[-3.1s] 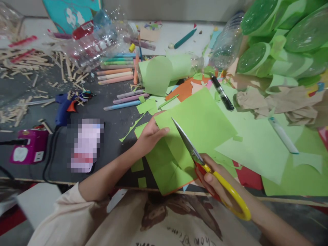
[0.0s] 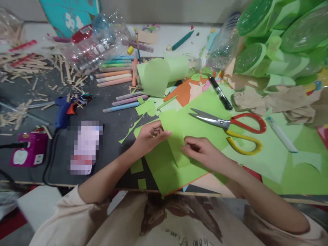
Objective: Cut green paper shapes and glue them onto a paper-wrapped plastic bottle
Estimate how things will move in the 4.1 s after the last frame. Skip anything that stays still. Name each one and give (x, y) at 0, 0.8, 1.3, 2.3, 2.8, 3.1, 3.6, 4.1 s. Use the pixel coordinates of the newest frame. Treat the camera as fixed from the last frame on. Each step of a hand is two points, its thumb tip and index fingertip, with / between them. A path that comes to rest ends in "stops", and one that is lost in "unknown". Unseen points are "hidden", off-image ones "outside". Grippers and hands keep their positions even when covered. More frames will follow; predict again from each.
green paper strip: (175, 139) (167, 127) (161, 118) (176, 112) (171, 116) (161, 124) (173, 116) (176, 134)
plastic bottle wrapped in light green paper: (169, 69) (164, 66) (255, 56) (233, 110) (222, 118) (228, 111) (233, 93) (239, 91)
left hand: (177, 131)/(161, 137) (162, 126)/(152, 132) (161, 116)/(152, 120) (172, 130)/(171, 113) (169, 134)/(169, 115) (170, 133)/(167, 117) (165, 119)/(164, 108) (169, 129)/(173, 117)
right hand: (178, 148)/(194, 153) (176, 76)/(174, 53) (224, 90)/(231, 97) (209, 124)/(204, 117) (205, 131)/(191, 120) (213, 125)/(204, 126) (236, 106)/(251, 94) (176, 129)/(177, 134)

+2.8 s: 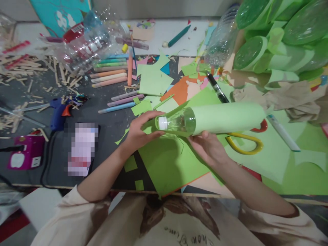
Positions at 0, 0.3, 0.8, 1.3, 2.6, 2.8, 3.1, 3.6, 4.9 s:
green paper strip: (167, 116) (157, 125) (169, 116) (172, 135) (188, 115) (195, 127) (197, 123) (197, 121) (198, 123)
plastic bottle wrapped in light green paper: (218, 118) (225, 111) (232, 91) (237, 88) stops
left hand: (165, 135)/(165, 115) (166, 134)/(163, 117) (161, 119)/(160, 108) (165, 129)/(170, 117) (166, 127)/(167, 118) (172, 131)/(175, 125) (172, 129)/(170, 121) (171, 126)/(169, 121) (174, 130)/(171, 131)
right hand: (201, 131)/(188, 120) (210, 125)/(201, 126) (236, 104)/(251, 92) (172, 130)/(174, 134) (178, 129)/(179, 135) (176, 128)/(186, 143) (175, 124)/(186, 141) (177, 120)/(184, 138) (179, 120)/(184, 138)

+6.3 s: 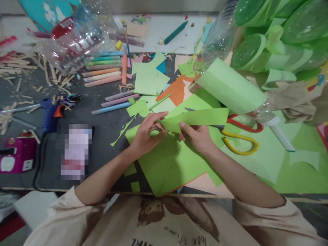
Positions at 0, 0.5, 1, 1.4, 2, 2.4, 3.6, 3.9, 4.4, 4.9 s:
scissors with red and yellow handles: (229, 126) (229, 126) (229, 126) (224, 125) (224, 129) (230, 141) (217, 142) (217, 141) (214, 143) (213, 141)
green paper strip: (195, 118) (177, 118) (162, 115) (163, 113) (164, 113) (165, 112) (170, 113) (171, 109) (172, 110) (169, 109)
left hand: (167, 133)/(170, 117) (174, 140)/(176, 141) (160, 131)/(166, 127) (161, 129)/(165, 116) (164, 134)/(167, 121) (164, 137)/(168, 122) (166, 140)/(175, 125) (165, 140)/(173, 125) (165, 140)/(175, 125) (163, 138)/(172, 123)
right hand: (176, 123)/(180, 138) (176, 125)/(185, 131) (202, 127)/(203, 136) (234, 139)/(224, 121) (235, 136)/(223, 125) (227, 154)/(224, 137) (216, 154)/(209, 136) (216, 155)/(210, 137) (212, 158)/(206, 137) (212, 154)/(206, 138)

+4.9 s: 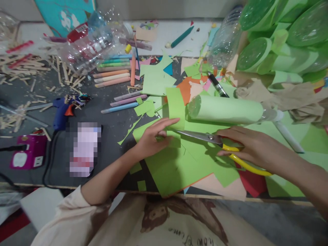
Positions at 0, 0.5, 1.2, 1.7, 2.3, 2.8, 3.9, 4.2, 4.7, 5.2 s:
scissors with red and yellow handles: (219, 141) (214, 133) (222, 112) stops
green paper strip: (176, 108) (174, 105) (167, 110) (152, 100) (180, 117) (173, 114) (173, 127) (174, 128) (170, 130) (167, 131)
plastic bottle wrapped in light green paper: (232, 110) (232, 110) (228, 102) (247, 86) (220, 92) (232, 85) (228, 116) (228, 115) (223, 118) (221, 122)
left hand: (170, 136)/(179, 121) (173, 136)/(179, 122) (162, 122)/(155, 110) (152, 110)/(146, 114) (172, 136)/(175, 134) (166, 123)/(164, 127) (170, 129)/(161, 109) (171, 129)/(170, 114) (172, 133)/(168, 115) (173, 134)/(170, 115)
right hand: (220, 152)/(213, 137) (214, 139)/(211, 127) (233, 118)/(247, 89) (228, 120)/(207, 119) (216, 114)/(204, 113) (229, 109)/(204, 114) (197, 131)/(192, 126) (198, 131)/(190, 122) (196, 133)/(181, 116) (194, 135)/(178, 118)

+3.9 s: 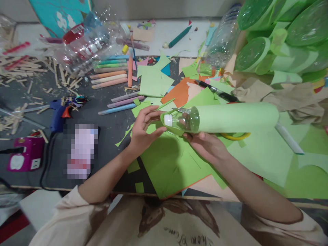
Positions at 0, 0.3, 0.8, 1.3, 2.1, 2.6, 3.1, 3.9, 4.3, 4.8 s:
green paper strip: (170, 128) (172, 130) (168, 132) (165, 133) (159, 120) (155, 127) (151, 127) (151, 127) stops
plastic bottle wrapped in light green paper: (225, 118) (225, 117) (220, 120) (218, 124) (216, 125) (215, 127) (213, 130) (212, 131) stops
left hand: (167, 131)/(158, 111) (168, 131)/(168, 115) (169, 135)/(166, 117) (170, 136)/(167, 116) (166, 137)/(164, 110) (167, 136)/(168, 116) (166, 138)/(167, 118) (166, 139)/(166, 121) (166, 139)/(166, 121) (167, 140)/(167, 115)
right hand: (194, 133)/(190, 127) (195, 133)/(188, 123) (193, 135)/(179, 117) (191, 138)/(176, 119) (176, 145)/(174, 107) (174, 139)/(177, 116) (171, 141)/(175, 116) (171, 141)/(174, 119) (171, 142)/(174, 119) (174, 138)/(174, 120)

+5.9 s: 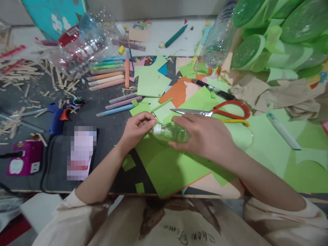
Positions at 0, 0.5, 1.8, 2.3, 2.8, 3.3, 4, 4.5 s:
green paper strip: (160, 122) (159, 121) (163, 116) (163, 118) (157, 129) (158, 128) (158, 131) (162, 120)
plastic bottle wrapped in light green paper: (210, 133) (209, 133) (216, 130) (213, 131) (205, 142) (201, 142) (200, 143) (221, 134)
left hand: (160, 121)/(154, 125) (160, 120)/(151, 123) (160, 121)/(160, 118) (161, 122)/(161, 119) (135, 114)/(163, 110) (155, 118)/(158, 107) (156, 127)/(164, 116) (166, 125)/(164, 120)
right hand: (170, 140)/(173, 125) (171, 139)/(174, 124) (176, 131)/(178, 114) (175, 132)/(175, 116) (168, 143)/(168, 129) (166, 144)/(165, 126) (166, 144)/(163, 128) (178, 134)/(180, 116)

